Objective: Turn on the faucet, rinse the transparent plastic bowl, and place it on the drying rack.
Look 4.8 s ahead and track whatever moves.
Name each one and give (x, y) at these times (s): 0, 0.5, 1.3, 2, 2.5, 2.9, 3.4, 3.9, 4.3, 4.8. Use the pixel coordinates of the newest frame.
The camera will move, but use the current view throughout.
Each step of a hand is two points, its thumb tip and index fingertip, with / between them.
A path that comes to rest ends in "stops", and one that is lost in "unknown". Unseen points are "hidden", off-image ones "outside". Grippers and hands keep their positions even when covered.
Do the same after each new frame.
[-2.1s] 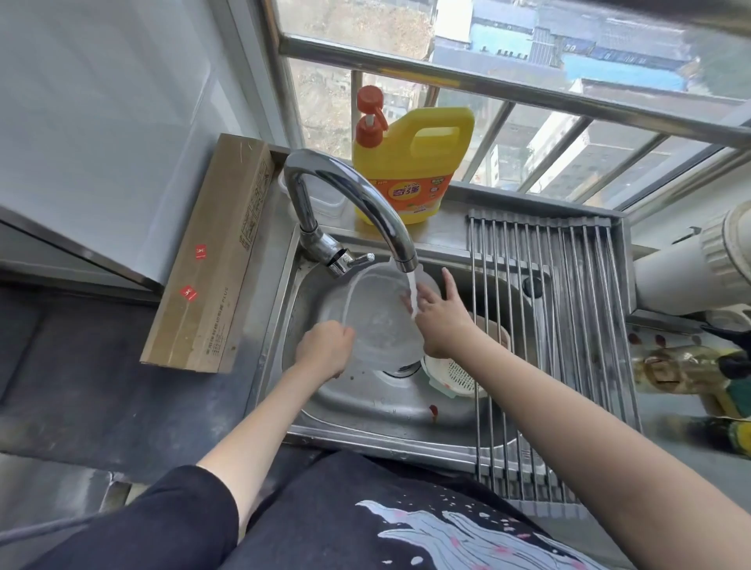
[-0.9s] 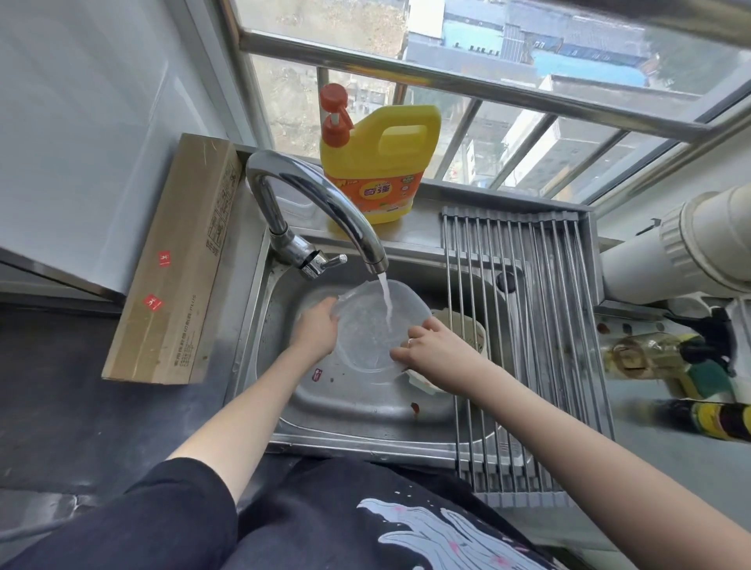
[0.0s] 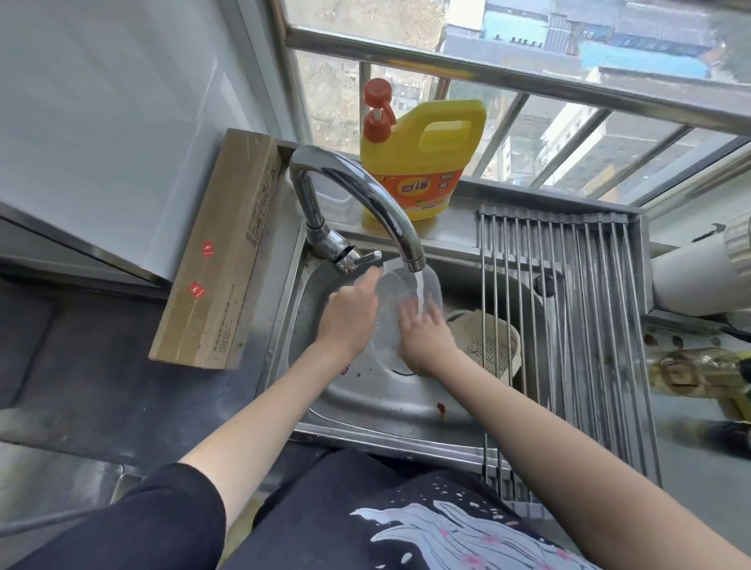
transparent plastic bowl: (401, 317) (400, 311) (390, 315) (395, 324) (396, 316) (413, 305) (410, 349) (401, 336) (406, 316) (419, 310)
left hand: (364, 285)/(375, 265) (355, 292)/(363, 282) (350, 310)/(353, 330) (359, 315)/(371, 327) (348, 302)/(373, 305) (366, 292)/(392, 287) (375, 304)/(400, 306) (374, 292)/(399, 298) (380, 260)/(421, 284) (398, 265)/(405, 289)
right hand: (401, 332)/(401, 299) (396, 350)/(396, 342) (441, 290)/(415, 300) (430, 313)/(417, 314) (429, 339)/(416, 326) (459, 301)/(461, 296) (403, 292)/(410, 304) (391, 307)/(392, 280) (393, 298)/(414, 263) (407, 302)/(448, 252)

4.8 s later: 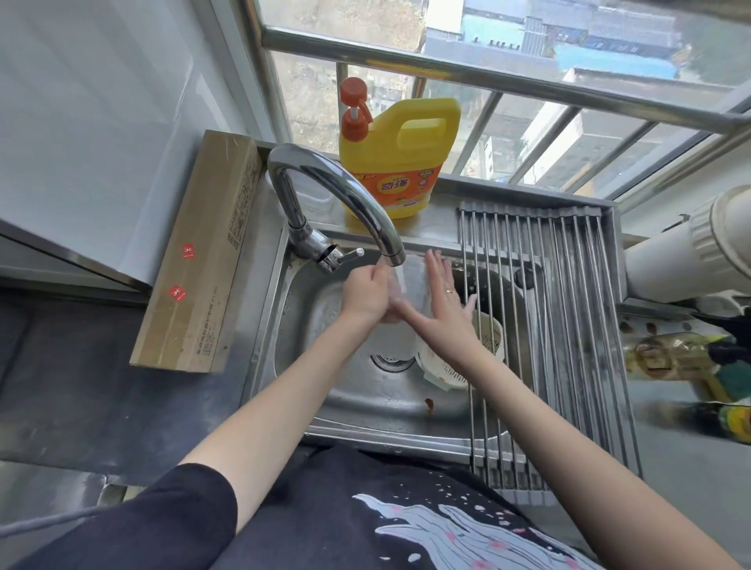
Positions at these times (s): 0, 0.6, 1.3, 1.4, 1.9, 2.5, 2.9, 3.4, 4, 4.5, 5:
transparent plastic bowl: (402, 306) (392, 311) (404, 303) (398, 305) (392, 322) (388, 316) (399, 326) (387, 319) (384, 305) (390, 298) (405, 304)
left hand: (381, 262)/(388, 285) (380, 259)/(420, 272) (369, 248)/(417, 272) (361, 252)/(407, 272) (363, 275)/(369, 305) (334, 287)/(375, 293) (338, 273)/(379, 302) (362, 262)/(374, 284) (346, 322)/(359, 319) (349, 303)/(368, 289) (351, 275)/(329, 302)
right hand: (391, 297)/(429, 247) (383, 310)/(385, 283) (356, 316)/(355, 273) (367, 322)/(355, 288) (406, 267)/(394, 264) (446, 290)/(412, 290) (428, 275)/(413, 296) (422, 269)/(402, 280) (441, 281)/(432, 269) (383, 318)/(432, 267) (455, 302)/(444, 316)

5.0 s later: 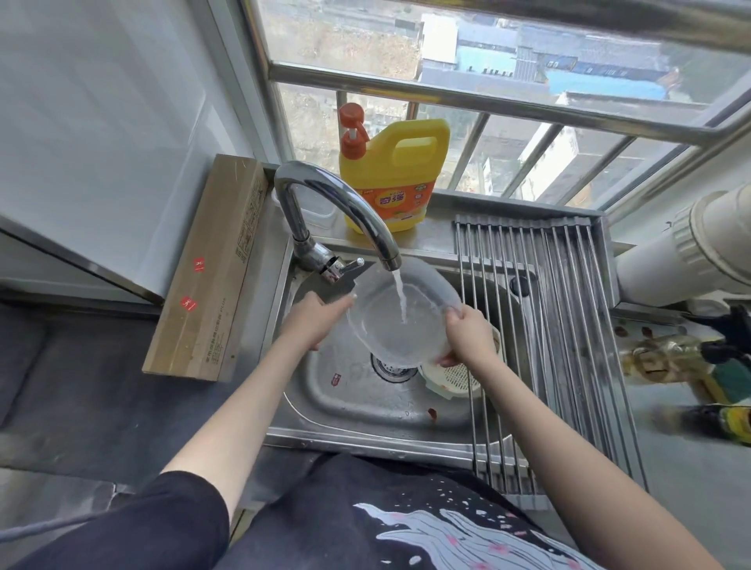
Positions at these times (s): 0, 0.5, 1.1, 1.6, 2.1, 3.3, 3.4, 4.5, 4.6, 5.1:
transparent plastic bowl: (405, 311) (385, 342) (391, 312) (423, 312) (402, 329) (415, 355) (422, 363) (528, 283) (528, 272) (520, 263)
left hand: (352, 284)/(331, 311) (354, 375)/(358, 370) (339, 311)/(344, 303) (396, 321)/(389, 335) (351, 297)/(359, 313) (365, 287)/(375, 320) (363, 290)/(372, 320) (498, 294)/(480, 270) (508, 291)/(482, 262) (496, 288)/(465, 259)
right hand: (452, 308)/(442, 322) (409, 300)/(404, 299) (394, 353)/(409, 323) (430, 376)/(403, 355) (450, 332)/(429, 326) (435, 397)/(470, 346) (438, 405)/(472, 353) (584, 254)/(571, 274) (580, 237)/(581, 253) (572, 235)/(569, 237)

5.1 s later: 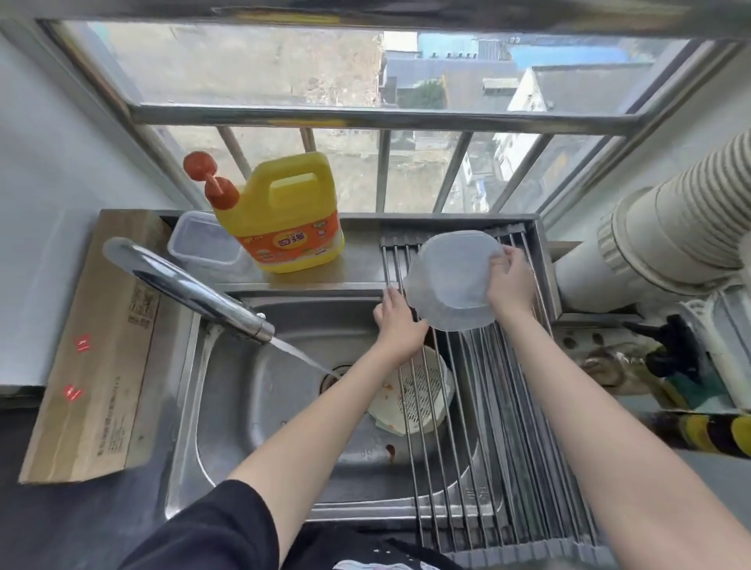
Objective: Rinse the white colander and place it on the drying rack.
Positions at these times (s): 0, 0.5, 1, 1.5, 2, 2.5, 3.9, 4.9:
white plastic colander: (411, 388) (411, 388) (409, 387) (360, 407) (309, 362) (282, 384) (302, 394) (290, 416)
left hand: (424, 319)/(391, 287) (382, 334)/(388, 281) (310, 405)/(329, 402) (274, 416)/(289, 418) (254, 358)/(283, 367) (251, 364)/(243, 367) (254, 376)/(298, 380) (259, 366)/(277, 387)
right hand: (498, 249)/(500, 249) (499, 262)/(508, 252) (377, 425)/(378, 411) (381, 438)/(368, 408) (354, 341)/(342, 337) (318, 434)/(320, 417) (329, 346)/(308, 341) (297, 399)/(311, 358)

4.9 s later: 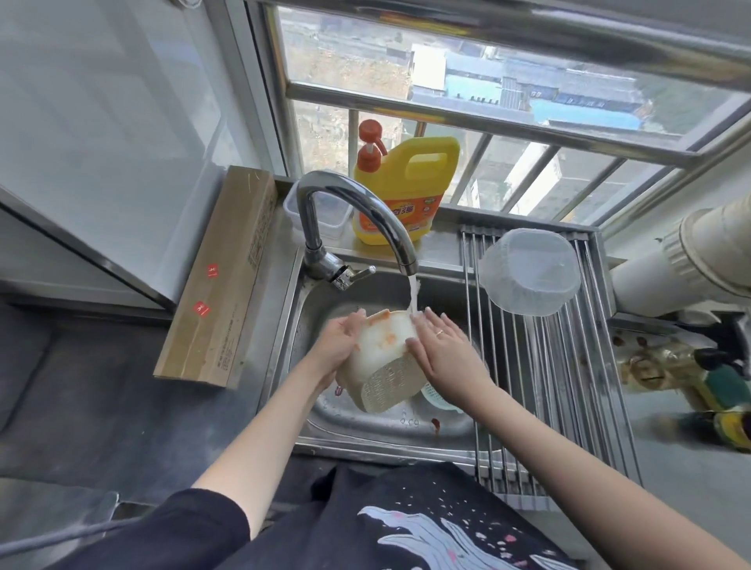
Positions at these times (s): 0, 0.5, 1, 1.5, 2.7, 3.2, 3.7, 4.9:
white plastic colander: (385, 358) (380, 356) (388, 328) (390, 338) (395, 312) (406, 312) (429, 291) (393, 307)
left hand: (366, 311)/(380, 330) (381, 307)/(381, 336) (364, 348)/(365, 332) (356, 339)/(360, 310) (369, 351)/(356, 314) (377, 308)/(378, 318) (400, 307)/(408, 314) (364, 313)/(374, 323)
right hand: (409, 336)/(408, 311) (386, 327)/(402, 328) (435, 361)/(409, 362) (432, 349)/(408, 314) (408, 377)/(389, 364) (458, 343)/(435, 318) (410, 346)/(397, 305) (432, 358)/(418, 346)

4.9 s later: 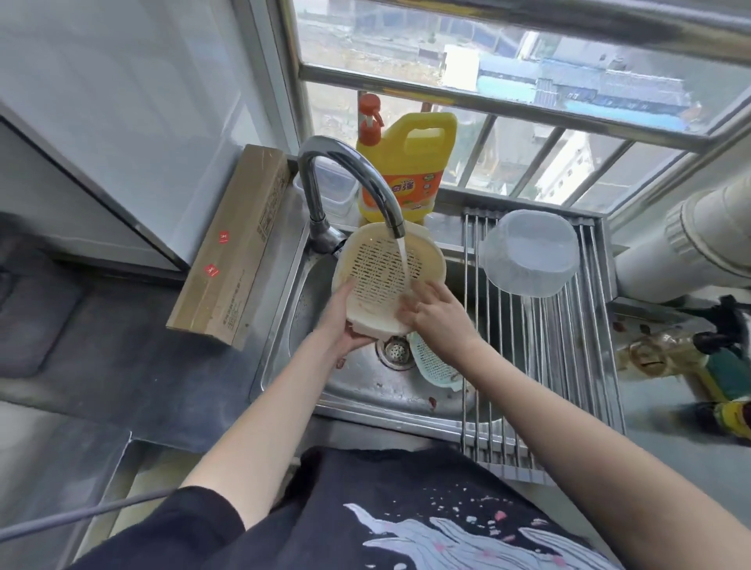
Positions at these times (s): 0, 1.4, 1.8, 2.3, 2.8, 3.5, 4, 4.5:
white plastic colander: (388, 279) (412, 291) (407, 281) (392, 285) (398, 290) (407, 277) (393, 300) (368, 301)
left hand: (360, 281)/(371, 294) (380, 317)/(380, 291) (386, 323)/(382, 299) (361, 289)/(369, 302) (370, 303)/(378, 310) (387, 317)/(381, 295) (369, 340)/(378, 328) (362, 338)/(370, 334)
right hand: (424, 329)/(412, 318) (435, 332)/(441, 299) (402, 332)/(395, 310) (419, 347)/(411, 343) (408, 351)/(366, 323) (388, 343)/(377, 319) (417, 318)/(417, 317) (403, 280)/(388, 267)

